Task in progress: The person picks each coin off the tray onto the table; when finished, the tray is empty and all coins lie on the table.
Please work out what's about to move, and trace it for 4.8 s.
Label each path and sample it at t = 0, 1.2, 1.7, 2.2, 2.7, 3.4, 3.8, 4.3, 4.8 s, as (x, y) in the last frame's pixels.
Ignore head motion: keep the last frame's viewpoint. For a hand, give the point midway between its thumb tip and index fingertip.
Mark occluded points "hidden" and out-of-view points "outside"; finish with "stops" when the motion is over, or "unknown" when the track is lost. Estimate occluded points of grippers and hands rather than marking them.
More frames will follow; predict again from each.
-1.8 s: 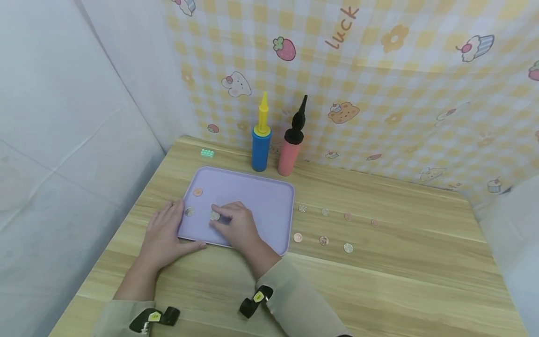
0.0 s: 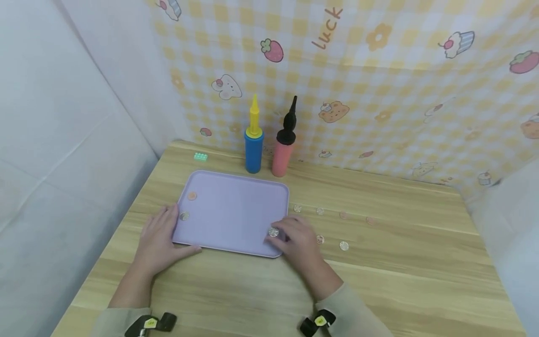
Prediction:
silver coin: (273, 232) (366, 246) (367, 246) hidden hidden (371, 251) stops
right hand: (265, 235) (359, 248) (364, 252) (366, 251) (365, 247) (305, 235) (266, 231) (227, 231) (201, 224)

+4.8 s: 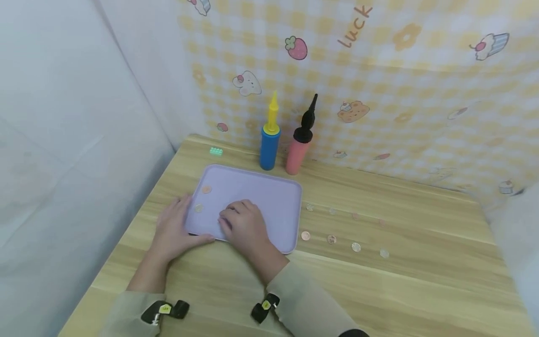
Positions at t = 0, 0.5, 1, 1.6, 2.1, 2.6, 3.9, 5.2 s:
silver coin: (199, 209) (199, 209) (208, 215) (214, 220) (214, 218) (213, 215) (218, 222) (262, 224)
right hand: (216, 218) (200, 216) (205, 219) (206, 225) (202, 222) (205, 215) (209, 224) (255, 226)

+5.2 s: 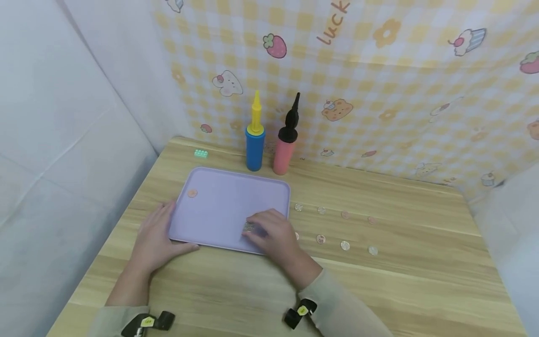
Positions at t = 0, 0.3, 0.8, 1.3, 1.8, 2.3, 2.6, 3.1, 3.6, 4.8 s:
silver coin: (248, 227) (268, 228) (304, 230) (344, 228) (391, 225) (399, 225) hidden hidden hidden (395, 224)
right hand: (241, 230) (260, 230) (297, 233) (337, 231) (388, 224) (397, 225) (397, 225) (396, 224) (397, 222) (283, 215)

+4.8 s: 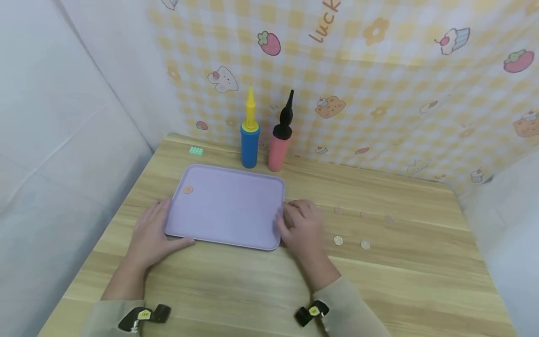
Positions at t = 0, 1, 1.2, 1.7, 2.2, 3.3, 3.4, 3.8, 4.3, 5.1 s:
copper coin: (189, 189) (189, 189) (189, 189) (188, 188) hidden (191, 206) (192, 205) (192, 202) (190, 204) (188, 207)
right hand: (278, 210) (198, 205) (184, 205) (175, 201) (187, 205) (182, 208) (183, 207) (184, 202) (182, 203) (178, 208)

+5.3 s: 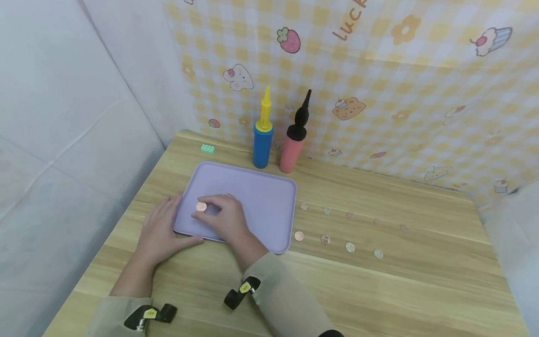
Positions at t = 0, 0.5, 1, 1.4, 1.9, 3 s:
copper coin: (201, 207) (229, 213) (267, 221) (305, 232) (360, 240) hidden
right hand: (191, 209) (220, 214) (257, 223) (297, 234) (353, 242) unknown

